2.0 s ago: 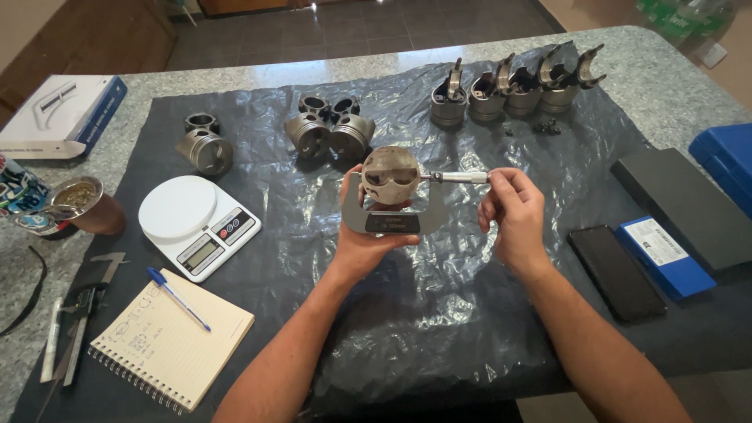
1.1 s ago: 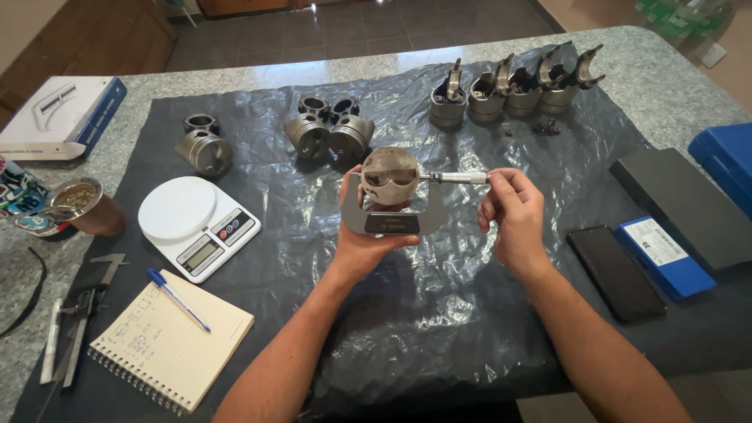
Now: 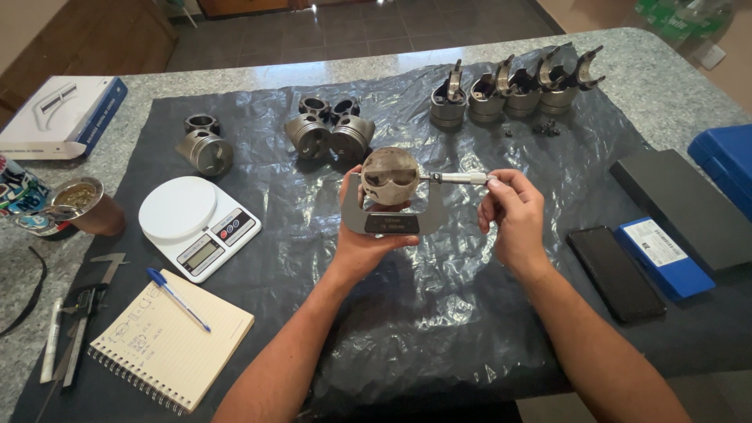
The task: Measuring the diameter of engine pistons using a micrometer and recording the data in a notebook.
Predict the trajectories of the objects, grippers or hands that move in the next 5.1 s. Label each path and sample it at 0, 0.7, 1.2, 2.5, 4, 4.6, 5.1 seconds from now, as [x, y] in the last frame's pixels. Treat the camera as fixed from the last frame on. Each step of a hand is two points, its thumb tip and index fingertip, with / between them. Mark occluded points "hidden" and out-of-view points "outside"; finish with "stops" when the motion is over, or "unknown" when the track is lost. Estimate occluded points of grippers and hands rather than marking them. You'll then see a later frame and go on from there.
right hand: [494, 181]/[488, 181] [512, 168]/[491, 185] [473, 204]/[468, 195] [497, 180]/[491, 177] [528, 163]/[491, 192] [529, 165]/[491, 192] [516, 165]/[484, 189]

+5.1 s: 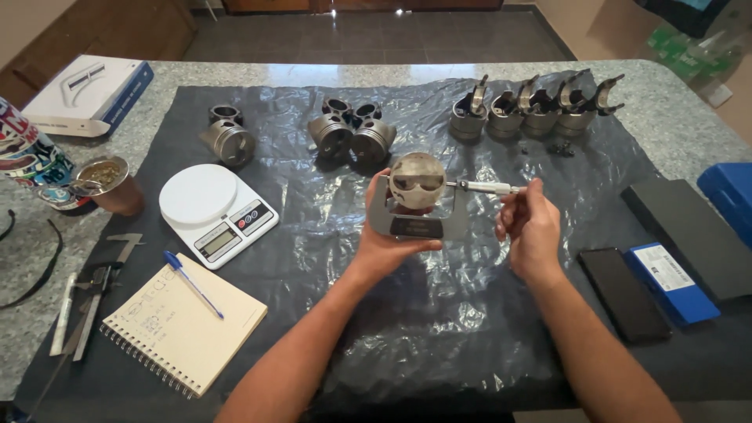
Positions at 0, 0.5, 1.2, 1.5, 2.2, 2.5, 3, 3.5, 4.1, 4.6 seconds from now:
metal piston with connecting rod: [417, 180] [419, 182] [423, 185] [433, 195] [423, 191] [414, 197] [420, 215] [419, 220] [404, 227] [404, 227]
gray outside micrometer: [445, 227] [446, 230] [448, 234] [457, 243] [452, 255] [465, 258] [479, 295] [479, 298] [462, 303] [462, 303]
left hand: [437, 244]/[382, 168] [437, 244]/[384, 166] [438, 249]/[387, 169] [440, 262]/[398, 182] [437, 226]/[387, 169] [426, 222]/[396, 174] [426, 245]/[421, 196] [423, 249]/[413, 197] [330, 255]/[315, 219] [122, 324]/[90, 299]
right hand: [538, 180]/[504, 201] [516, 184]/[494, 202] [506, 202]/[503, 188] [476, 215]/[472, 197] [465, 220]/[460, 203] [473, 223]/[469, 208] [470, 258]/[517, 229] [473, 267]/[501, 225] [452, 253]/[463, 212] [213, 301]/[224, 282]

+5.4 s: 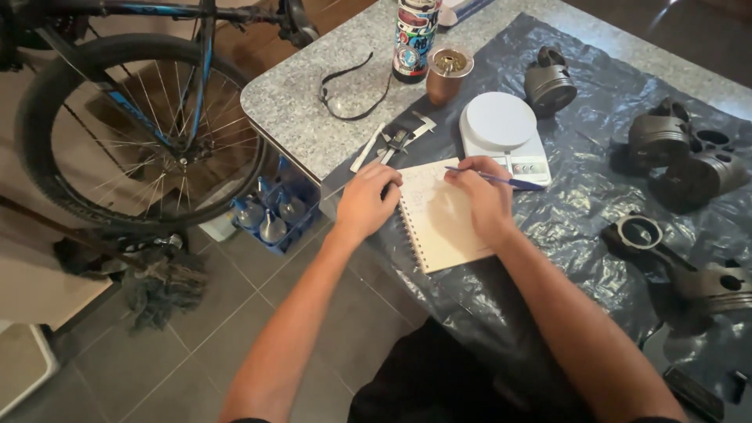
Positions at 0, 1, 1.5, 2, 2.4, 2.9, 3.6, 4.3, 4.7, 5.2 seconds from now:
blue ballpoint pen: [491, 177] [466, 176] [477, 168] stops
right hand: [455, 177]/[458, 171] [442, 188]/[437, 181] [451, 178]/[449, 173] [437, 190]/[434, 183] stops

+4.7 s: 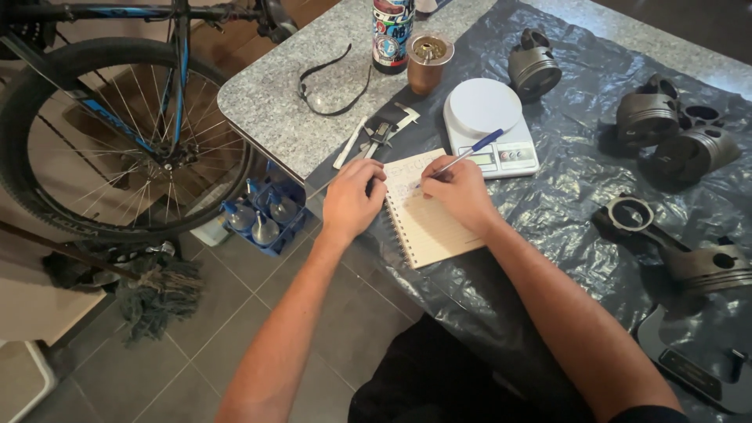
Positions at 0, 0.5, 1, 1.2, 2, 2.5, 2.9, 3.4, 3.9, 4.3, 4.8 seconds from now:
metal piston with connecting rod: [699, 267] [699, 267] [699, 267] [699, 267] [699, 267] [699, 267] [699, 267] [699, 267] [699, 267] [719, 270] [735, 261]
gray outside micrometer: [711, 385] [711, 385] [711, 385] [711, 385] [711, 385] [711, 385] [711, 385] [711, 385] [711, 385] [724, 386] [746, 382]
blue ballpoint pen: [459, 157] [460, 158] [463, 156] [463, 157] [462, 153] [476, 143] [430, 163] [440, 174] stops
left hand: [379, 180]/[384, 180] [380, 179]/[383, 180] [379, 180]/[383, 181] [379, 181]/[383, 181] [380, 180]/[384, 180] [379, 179]/[384, 180] [381, 180]/[385, 178] [444, 170]/[440, 161] [686, 293]/[721, 250] [663, 287]/outside [692, 278]/outside
right hand: [424, 185]/[422, 180] [425, 185]/[422, 179] [427, 183]/[424, 177] [426, 182]/[424, 176] [428, 184]/[425, 177] [438, 171]/[435, 168] [434, 178]/[441, 163] [591, 209]/[587, 196] outside [716, 360]/[746, 350] outside

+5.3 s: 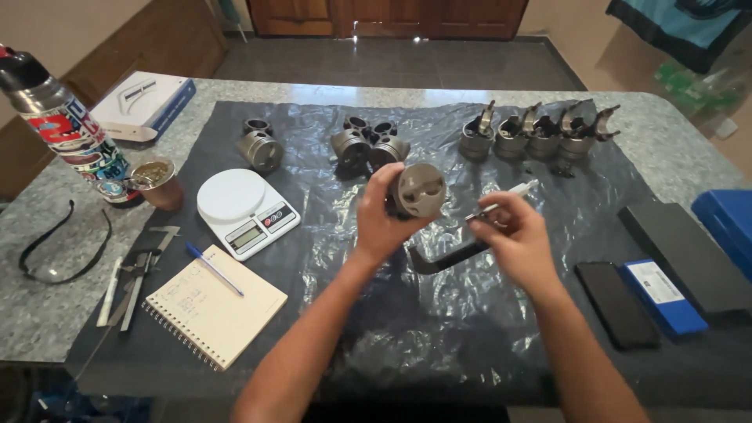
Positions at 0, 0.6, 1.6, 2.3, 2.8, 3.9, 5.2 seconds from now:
metal piston with connecting rod: [416, 192] [435, 199] [410, 197] [414, 197] [409, 199] [397, 189] [397, 190]
gray outside micrometer: [470, 251] [472, 239] [443, 231] [442, 230] [435, 231] [425, 224] [423, 222]
left hand: [435, 214]/[401, 167] [456, 229]/[411, 191] [434, 219]/[388, 179] [443, 225]/[391, 177] [435, 227]/[389, 180] [426, 211]/[370, 169] [422, 211]/[371, 172]
right hand: [469, 228]/[479, 203] [480, 206]/[492, 193] [445, 197]/[457, 186] [443, 196]/[455, 186] [437, 197]/[449, 188] [486, 186]/[482, 181] [486, 188]/[486, 182]

